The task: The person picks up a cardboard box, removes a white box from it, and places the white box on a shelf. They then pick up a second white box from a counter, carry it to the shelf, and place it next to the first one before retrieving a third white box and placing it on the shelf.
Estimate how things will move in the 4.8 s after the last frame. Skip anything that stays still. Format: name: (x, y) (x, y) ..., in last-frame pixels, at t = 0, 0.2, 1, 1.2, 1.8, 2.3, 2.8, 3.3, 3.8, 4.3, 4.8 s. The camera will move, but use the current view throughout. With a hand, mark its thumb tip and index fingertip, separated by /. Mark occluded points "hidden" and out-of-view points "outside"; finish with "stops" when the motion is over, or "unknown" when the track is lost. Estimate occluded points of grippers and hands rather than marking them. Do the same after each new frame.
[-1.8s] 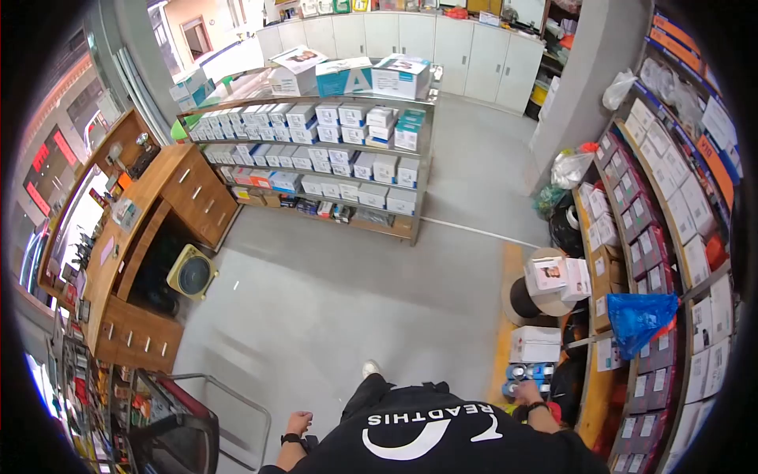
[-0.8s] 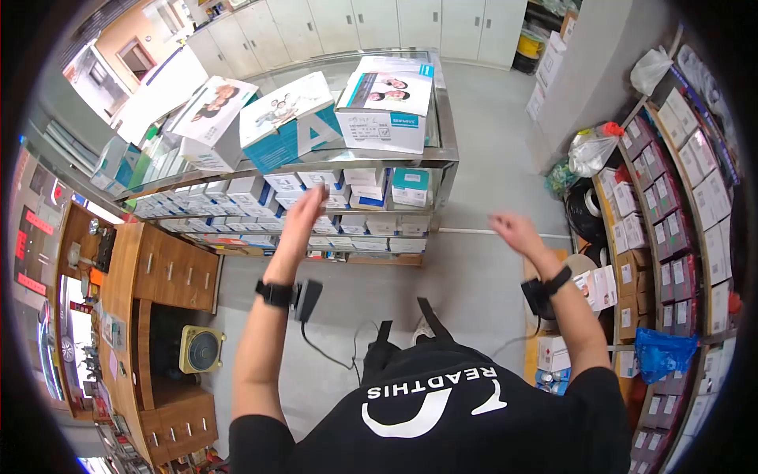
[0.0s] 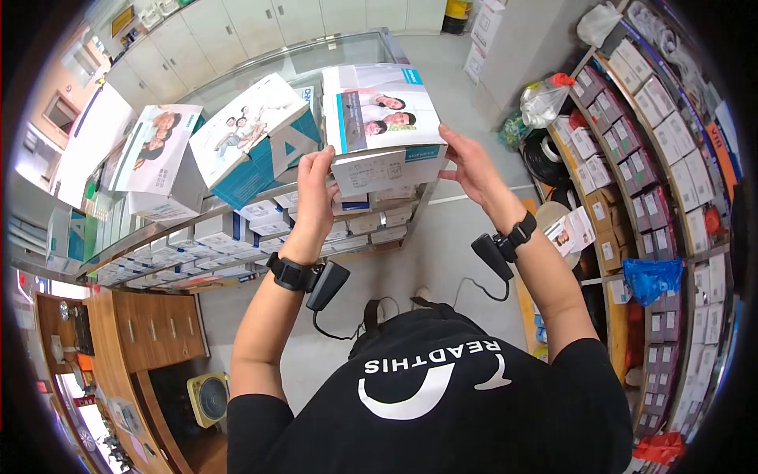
white and teal box with family photo: (381, 124) (382, 127) (384, 126) (384, 123) (383, 127) (403, 147) (550, 308) (581, 390) (623, 362) (634, 338) (629, 318)
left hand: (326, 148)/(332, 153) (327, 135)/(331, 138) (332, 99)/(348, 112) (330, 100)/(347, 112) (333, 130)/(346, 138) (346, 157)/(352, 138) (525, 275)/(524, 286) (579, 369)/(571, 376) (622, 354)/(616, 348) (628, 333)/(625, 328) (626, 290)/(628, 284)
right hand: (447, 125)/(428, 133) (444, 129)/(430, 135) (434, 124)/(420, 137) (433, 124)/(419, 135) (436, 129)/(422, 139) (446, 187)/(434, 171) (559, 353)/(554, 327) (576, 416)/(566, 407) (619, 386)/(609, 380) (630, 357)/(625, 351) (631, 329)/(626, 326)

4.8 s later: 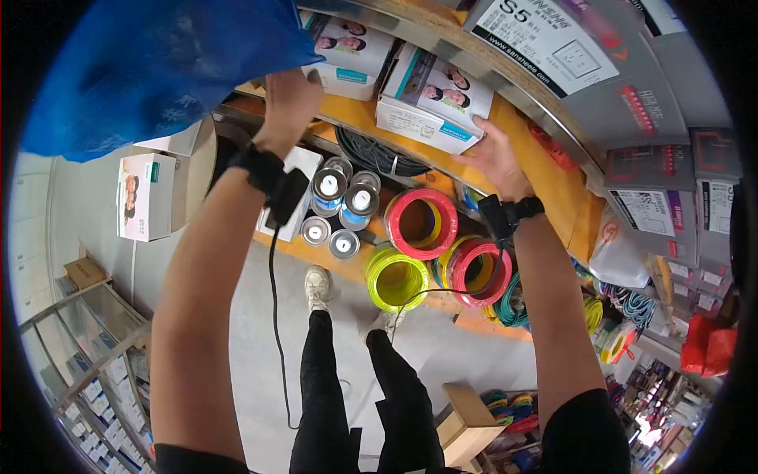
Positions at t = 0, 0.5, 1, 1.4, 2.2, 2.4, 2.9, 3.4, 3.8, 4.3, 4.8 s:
white and teal box with family photo: (351, 55) (336, 56) (350, 64) (345, 70) stops
left hand: (314, 66)/(302, 49) (316, 51)/(312, 31) (303, 68)/(299, 46) (375, 128)/(376, 93) (418, 150)/(413, 114) (378, 206)/(381, 184) (243, 430)/(245, 428) outside outside outside outside
right hand: (481, 117)/(464, 116) (355, 73)/(353, 70) (353, 93)/(351, 97) (464, 121)/(480, 103) (463, 126)/(463, 122) (467, 203)/(463, 200) (463, 450)/(465, 447) unknown

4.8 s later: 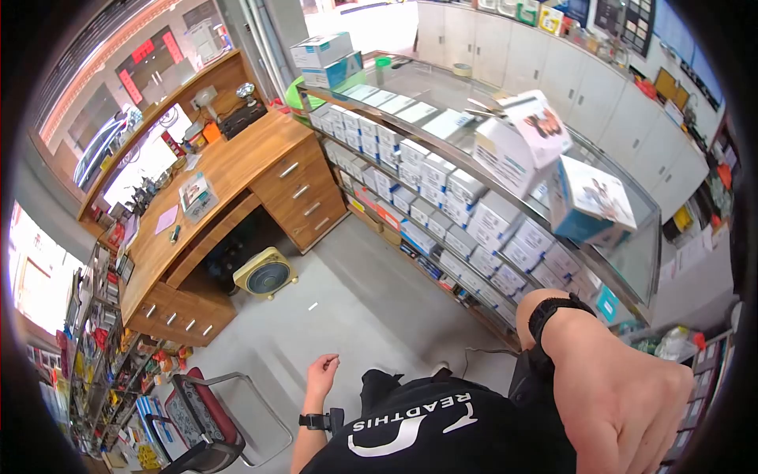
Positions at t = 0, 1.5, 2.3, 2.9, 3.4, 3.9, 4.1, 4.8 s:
white and teal box with family photo: (322, 50) (322, 50) (324, 52) (324, 52) (336, 67) (381, 256) (406, 340) outside
left hand: (337, 360)/(337, 356) (286, 67)/(288, 65) (295, 50)/(311, 55) (298, 53)/(309, 54) (303, 63)/(330, 63) (366, 192)/(399, 223) (409, 285)/(434, 312) outside/(497, 473)
right hand: (645, 459)/(635, 447) (325, 66)/(328, 67) (333, 40)/(345, 48) (331, 44)/(340, 51) (325, 74)/(355, 76) (340, 289)/(374, 299) (358, 357)/(385, 371) outside

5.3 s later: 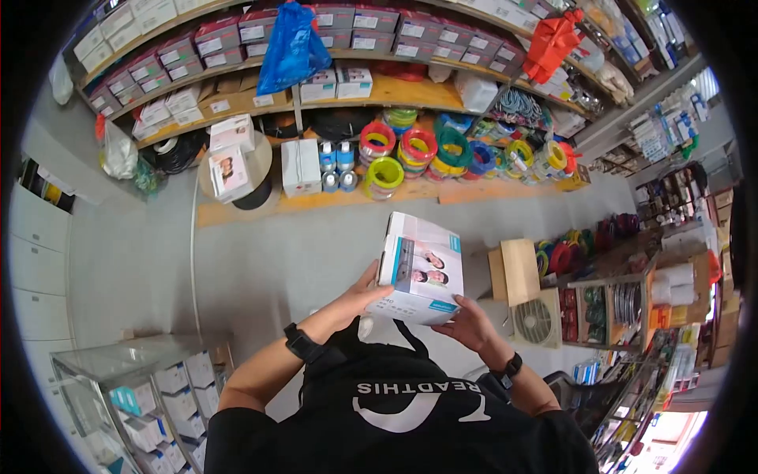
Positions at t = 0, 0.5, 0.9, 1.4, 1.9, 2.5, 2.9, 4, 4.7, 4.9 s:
white and teal box with family photo: (420, 268) (447, 138) (433, 98) (394, 85) (389, 84) stops
left hand: (395, 284)/(388, 258) (432, 141)/(423, 139) (415, 103)/(404, 105) (375, 81)/(370, 74) (370, 84)/(368, 78) (371, 90)/(373, 76) (372, 90)/(374, 81) (335, 209)/(328, 219) (400, 317)/(396, 320) (403, 345)/(401, 348)
right hand: (460, 297)/(442, 296) (476, 159)/(465, 169) (460, 106)/(451, 111) (413, 88)/(408, 89) (405, 84)/(400, 87) (398, 91)/(401, 77) (399, 94)/(400, 78) (504, 192)/(510, 193) (491, 170)/(496, 169) (478, 187)/(480, 183)

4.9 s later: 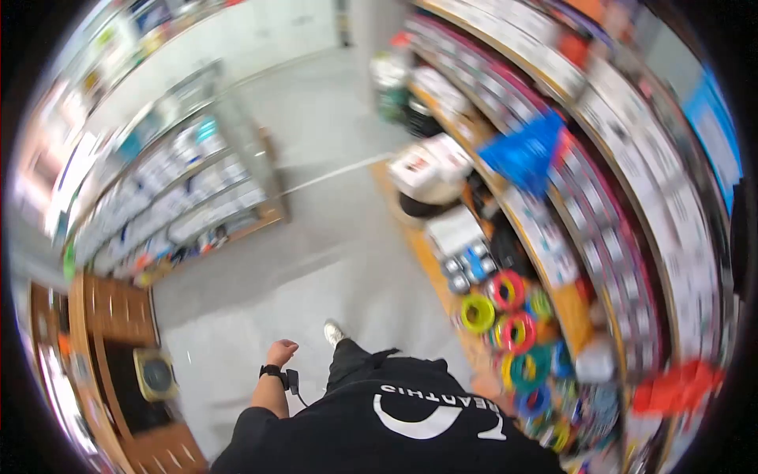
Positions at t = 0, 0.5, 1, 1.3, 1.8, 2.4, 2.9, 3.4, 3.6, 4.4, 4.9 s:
left hand: (297, 347)/(296, 347) (214, 346)/(217, 349) (147, 283)/(152, 289) (122, 257)/(125, 259) (102, 218)/(104, 215) (96, 177)/(93, 167) (100, 167)/(99, 164) (100, 170)/(98, 164) (99, 171)/(99, 166) (105, 157)/(107, 149) (99, 164)/(98, 161)
right hand: (486, 396)/(491, 398) (379, 264)/(387, 265) (228, 227)/(233, 223) (157, 203)/(158, 198) (104, 154)/(98, 145) (118, 135)/(121, 131) (108, 133)/(108, 127) (96, 145)/(92, 140) (93, 158)/(90, 150) (103, 162)/(102, 145) (103, 165)/(101, 160)

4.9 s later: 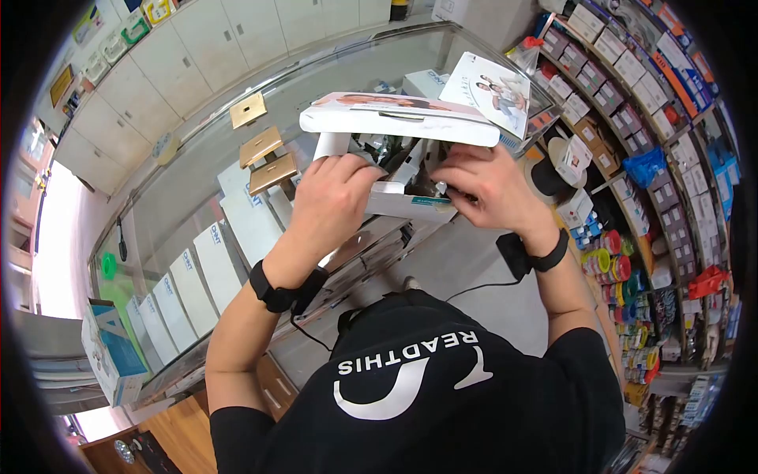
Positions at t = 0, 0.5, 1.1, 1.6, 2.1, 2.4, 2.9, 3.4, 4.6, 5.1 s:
white Siemens box with loose lid, full of packets: (397, 160) (395, 150) (390, 142) (401, 145) (383, 140) (399, 149) (380, 165) (371, 164) (365, 164) (371, 150)
left hand: (369, 185)/(373, 172) (364, 196)/(361, 186) (338, 180)/(341, 161) (368, 168)/(343, 158) (290, 123)/(271, 124) (352, 189)/(331, 176) (371, 255)/(366, 224) (364, 254)/(360, 225) (381, 216)/(322, 159) (371, 222)/(328, 173)
right hand: (462, 192)/(444, 176) (471, 182)/(453, 168) (455, 157)/(453, 144) (442, 140)/(432, 130) (448, 220)/(449, 170) (462, 193)/(465, 155) (470, 128)/(451, 110) (458, 137)/(449, 119) (406, 200)/(402, 180) (397, 199)/(402, 184)

